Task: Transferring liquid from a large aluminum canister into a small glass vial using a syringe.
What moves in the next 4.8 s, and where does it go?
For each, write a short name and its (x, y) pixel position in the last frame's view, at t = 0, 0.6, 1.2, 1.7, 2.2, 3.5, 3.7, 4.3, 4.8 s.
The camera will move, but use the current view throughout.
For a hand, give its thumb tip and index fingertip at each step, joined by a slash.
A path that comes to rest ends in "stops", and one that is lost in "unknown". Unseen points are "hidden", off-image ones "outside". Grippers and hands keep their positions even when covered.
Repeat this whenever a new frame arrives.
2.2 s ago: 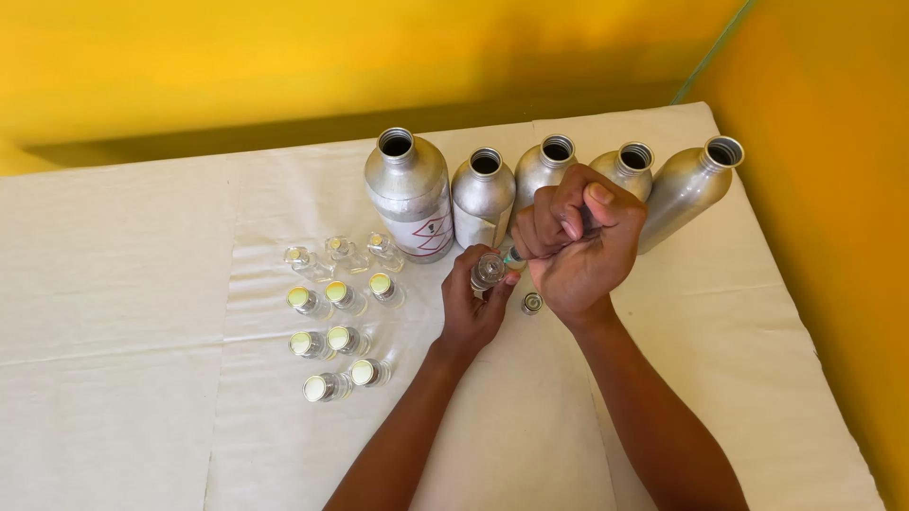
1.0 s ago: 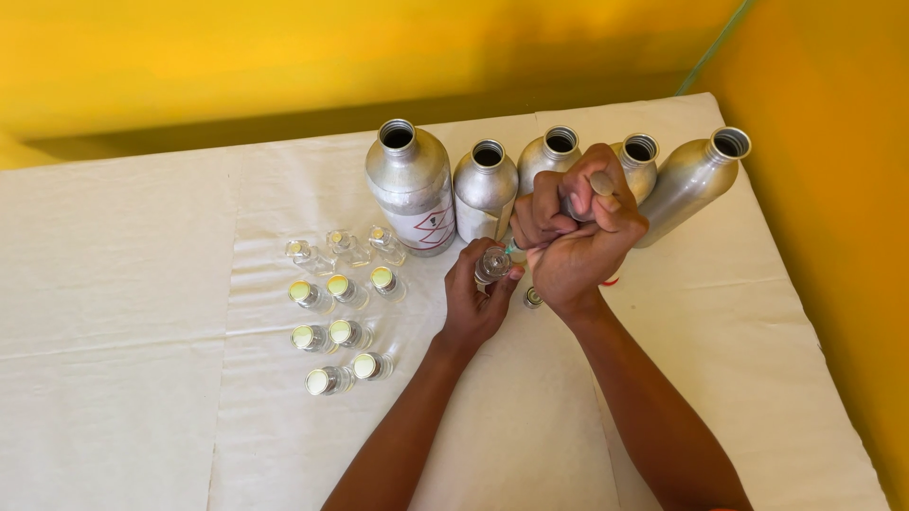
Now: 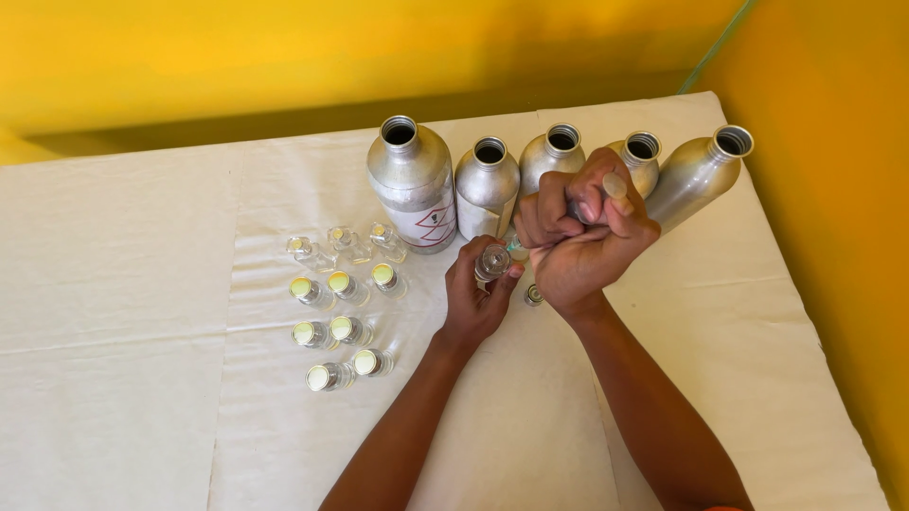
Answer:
small clear glass vial: (491, 264) (491, 263) (491, 264) (492, 263) (492, 263) (496, 266) (490, 264) (499, 269) (492, 295)
plastic syringe with green needle hub: (565, 221) (568, 219) (573, 219) (575, 218) (572, 217) (590, 211) (631, 192) (603, 328) (610, 341)
left hand: (517, 263)/(502, 240) (518, 264)/(502, 242) (519, 264)/(503, 242) (519, 263)/(505, 242) (518, 265)/(504, 243) (523, 267)/(508, 246) (515, 264)/(504, 242) (524, 274)/(513, 243) (517, 308)/(499, 271)
right hand: (618, 192)/(598, 210) (626, 192)/(604, 205) (647, 179)/(604, 213) (643, 173)/(608, 210) (628, 172)/(603, 209) (642, 166)/(622, 201) (714, 147)/(675, 185) (581, 341)/(549, 325) (572, 359)/(554, 325)

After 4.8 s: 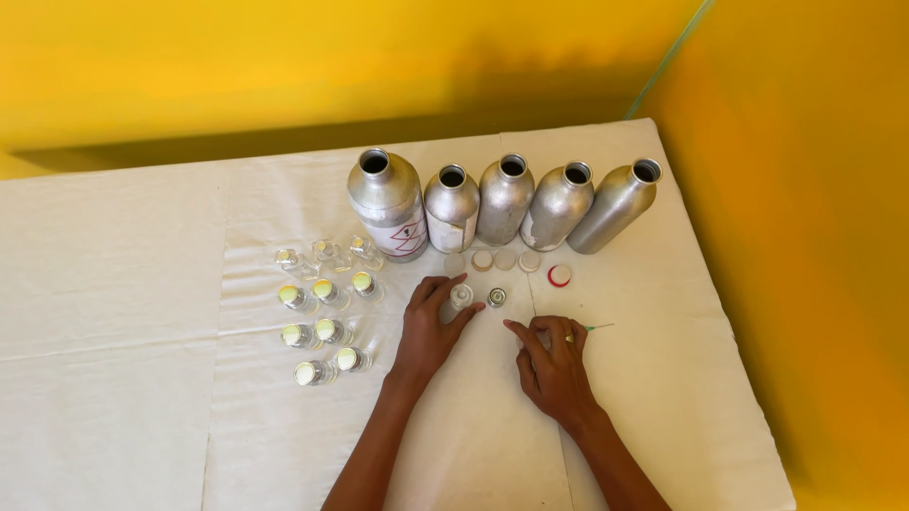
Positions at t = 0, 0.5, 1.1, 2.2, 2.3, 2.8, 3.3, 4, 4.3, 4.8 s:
small clear glass vial: (459, 298) (461, 288) (460, 288) (457, 286) (458, 286) (458, 286) (461, 285) (452, 272) (458, 261) (447, 256)
plastic syringe with green needle hub: (554, 334) (556, 335) (566, 286) (533, 134) (533, 137) (525, 138) (518, 143) stops
left hand: (480, 308)/(465, 278) (472, 303)/(458, 273) (468, 301)/(469, 270) (468, 301)/(468, 269) (468, 301)/(468, 270) (470, 297)/(468, 269) (476, 295)/(468, 271) (472, 274)/(463, 262) (479, 256)/(462, 244) (472, 251)/(465, 251)
right hand: (524, 350)/(509, 321) (521, 349)/(500, 324) (548, 285)/(529, 281) (559, 114)/(549, 116) (558, 116)/(551, 120) (534, 126)/(512, 122) (524, 120)/(498, 98) (522, 121)/(505, 89) (522, 123)/(508, 88) (523, 122)/(512, 82)

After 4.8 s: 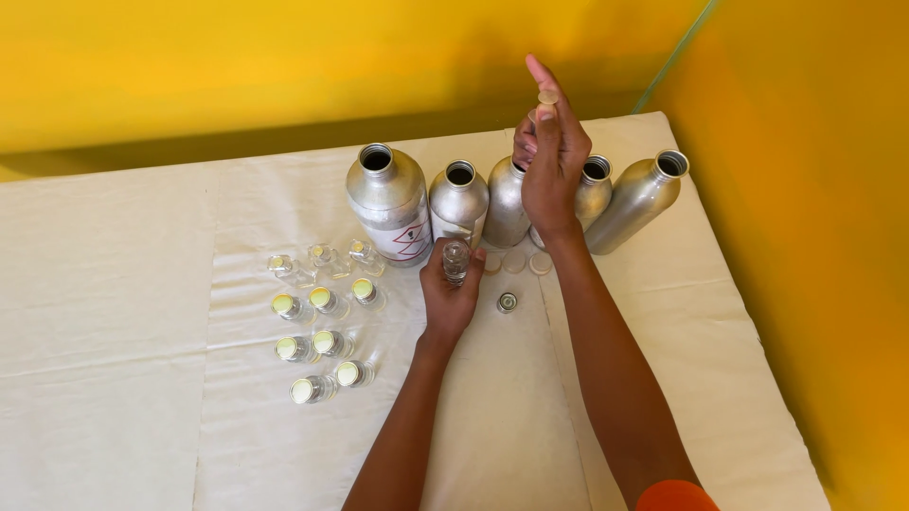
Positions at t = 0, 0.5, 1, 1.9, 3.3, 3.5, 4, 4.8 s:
right hand: (546, 105)/(532, 60) (554, 107)/(542, 59) (557, 106)/(540, 61) (555, 108)/(541, 61) (546, 101)/(539, 56) (539, 99)/(535, 56) (575, 92)/(551, 70) (579, 92)/(553, 73)

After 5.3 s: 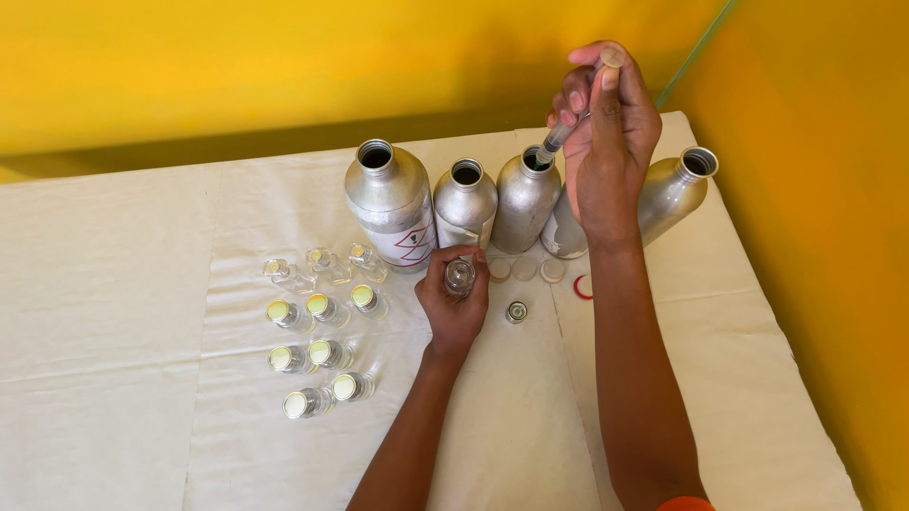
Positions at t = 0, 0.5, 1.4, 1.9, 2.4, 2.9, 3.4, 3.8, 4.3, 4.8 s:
right hand: (609, 71)/(574, 63) (602, 74)/(571, 70) (621, 68)/(588, 52) (620, 65)/(583, 45) (613, 69)/(578, 47) (615, 70)/(580, 41) (614, 70)/(574, 64) (620, 67)/(581, 60) (616, 70)/(582, 52) (548, 116)/(580, 43)

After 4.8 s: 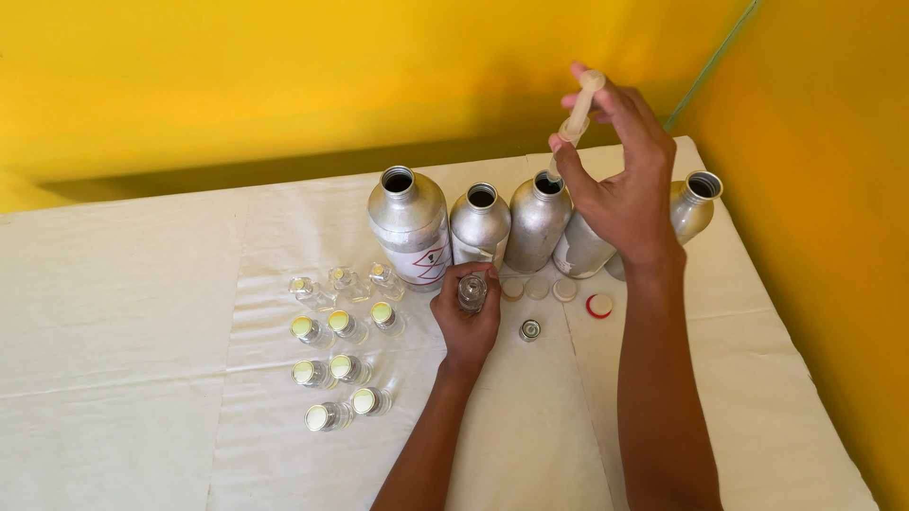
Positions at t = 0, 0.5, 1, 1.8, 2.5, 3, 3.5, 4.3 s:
right hand: (554, 141)/(583, 78) (552, 145)/(592, 96) (552, 141)/(586, 95) (556, 140)/(585, 96) (556, 139)/(588, 97) (556, 132)/(578, 95) stops

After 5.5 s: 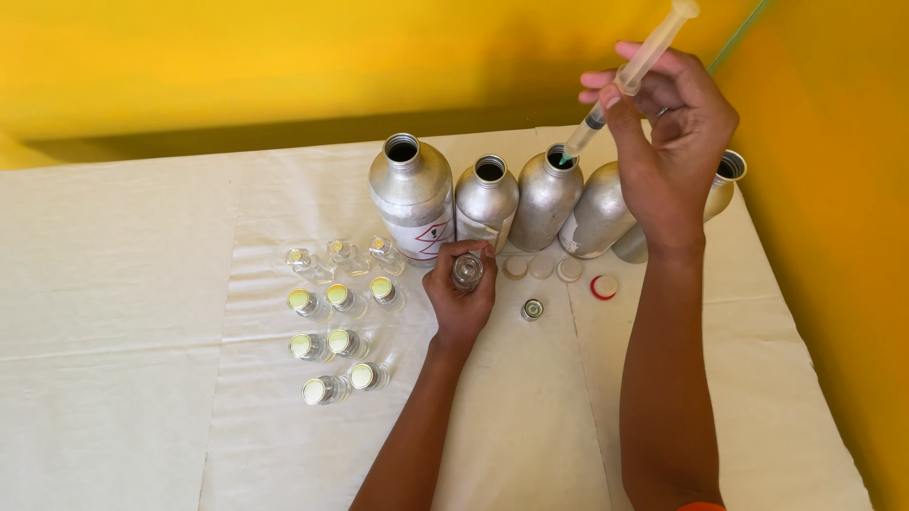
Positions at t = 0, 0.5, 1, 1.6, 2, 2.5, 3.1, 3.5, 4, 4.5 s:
plastic syringe with green needle hub: (622, 85) (697, 91) (649, 171) (577, 185) (588, 183) (555, 186) (561, 187) stops
left hand: (491, 256)/(481, 249) (498, 257)/(477, 247) (498, 261)/(472, 239) (494, 261)/(470, 238) (502, 263)/(473, 240) stops
right hand: (599, 93)/(621, 52) (700, 94)/(706, 51) (818, 154)/(686, 191) (668, 127)/(609, 191) (671, 125)/(622, 190) (644, 121)/(591, 195) (640, 126)/(595, 194) (641, 131)/(600, 195) (631, 132)/(600, 196) (639, 127)/(600, 193)

